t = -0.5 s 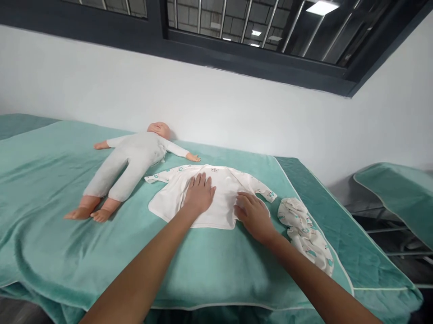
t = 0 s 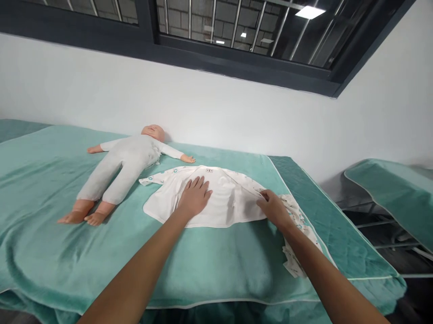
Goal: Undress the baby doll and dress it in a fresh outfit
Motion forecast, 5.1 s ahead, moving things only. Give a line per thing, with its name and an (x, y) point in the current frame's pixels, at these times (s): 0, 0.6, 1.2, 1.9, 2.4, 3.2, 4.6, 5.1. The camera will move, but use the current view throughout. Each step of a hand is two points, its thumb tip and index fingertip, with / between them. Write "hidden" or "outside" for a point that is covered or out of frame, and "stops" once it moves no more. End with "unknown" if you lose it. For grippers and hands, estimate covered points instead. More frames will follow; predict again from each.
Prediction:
baby doll: (127, 157) (127, 157) (127, 157) (127, 157) (127, 157) (127, 157) (128, 145) (202, 188)
white patterned baby shirt: (216, 196) (215, 197) (214, 197) (214, 197) (206, 196) (212, 194) (222, 202) (222, 202)
left hand: (210, 189)/(208, 181) (212, 192)/(213, 185) (210, 191)/(213, 185) (210, 190)/(213, 185) (179, 191)/(181, 182) (157, 176)/(156, 166) (123, 139)/(135, 147) (196, 184)/(198, 183)
right hand: (260, 200)/(258, 196) (249, 197)/(249, 201) (269, 191)/(264, 188) (234, 181)/(233, 183) (217, 187)/(222, 175) (188, 181)/(186, 169) unknown

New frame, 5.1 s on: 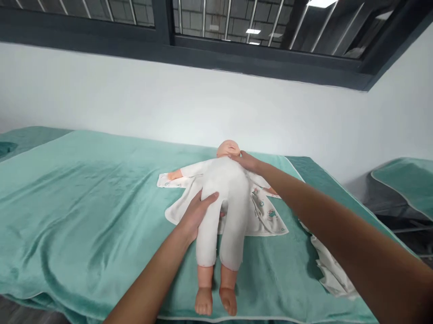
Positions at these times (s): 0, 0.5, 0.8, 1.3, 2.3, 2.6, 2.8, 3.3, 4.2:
baby doll: (224, 194) (229, 199) (224, 192) (242, 201) (238, 205) (241, 198) (242, 199) (240, 198) (232, 198)
white patterned baby shirt: (252, 209) (252, 209) (194, 206) (207, 207) (202, 208) (203, 206) (203, 206) (203, 206) (214, 197)
right hand: (228, 154)/(230, 154) (202, 166)/(204, 155) (187, 178)/(188, 172) (201, 175)/(201, 169) (201, 177)/(207, 176) (235, 159)/(231, 159) (262, 168)/(260, 171) (261, 171)/(261, 171) (249, 173)/(248, 168)

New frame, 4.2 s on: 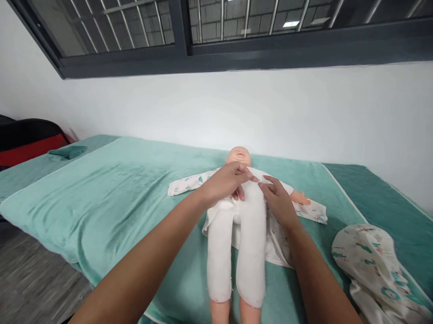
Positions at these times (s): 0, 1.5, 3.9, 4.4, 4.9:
baby doll: (239, 209) (241, 208) (226, 210) (228, 215) (227, 209)
white patterned baby shirt: (222, 205) (223, 202) (269, 220) (274, 213) (274, 210)
left hand: (250, 171)/(246, 176) (172, 192)/(179, 178) (261, 177)/(268, 176) (258, 182)/(259, 182) (259, 185)/(261, 178)
right hand: (260, 182)/(262, 176) (262, 183)/(262, 177) (290, 183)/(285, 185) (305, 174)/(290, 178) (294, 176)/(285, 176)

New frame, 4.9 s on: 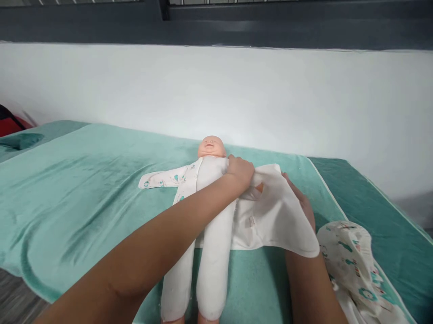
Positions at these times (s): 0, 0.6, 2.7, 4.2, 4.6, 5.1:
white patterned baby shirt: (257, 212) (212, 194) (225, 178) hidden hidden (184, 211)
left hand: (245, 180)/(247, 173) (218, 157)/(225, 157) (198, 188)/(198, 180) unknown
right hand: (281, 174)/(271, 172) (220, 223)/(224, 193) (251, 193)/(256, 187) unknown

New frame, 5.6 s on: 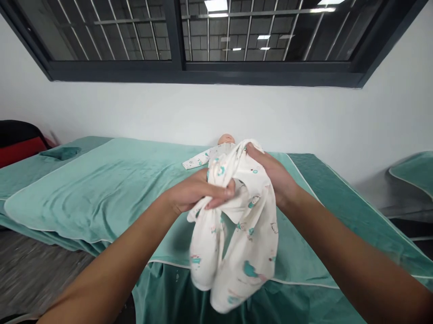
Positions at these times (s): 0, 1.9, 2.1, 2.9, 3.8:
white patterned baby pants: (237, 223) (216, 198) (224, 197) (227, 208) (236, 215)
right hand: (244, 146)/(230, 158) (238, 164)/(226, 164) (247, 153)/(228, 155) (234, 186)/(229, 184) unknown

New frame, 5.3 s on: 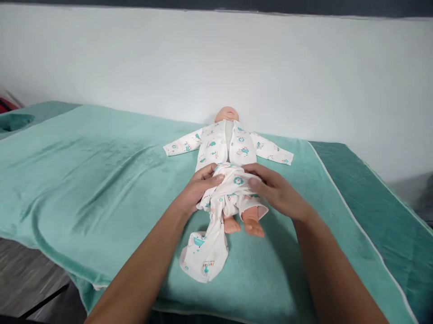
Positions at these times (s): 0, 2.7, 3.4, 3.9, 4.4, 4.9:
white patterned baby pants: (222, 205) (220, 195) (230, 211) (241, 240) (225, 229) (210, 211)
left hand: (225, 174)/(220, 177) (221, 175)/(222, 171) (228, 200)/(227, 191) (234, 254)/(229, 248) (209, 232)/(210, 238) (201, 194)/(196, 190)
right hand: (241, 179)/(237, 174) (223, 186)/(215, 180) (219, 191)/(215, 183) (229, 215)/(230, 211) (219, 210)/(232, 207) (214, 206)/(211, 198)

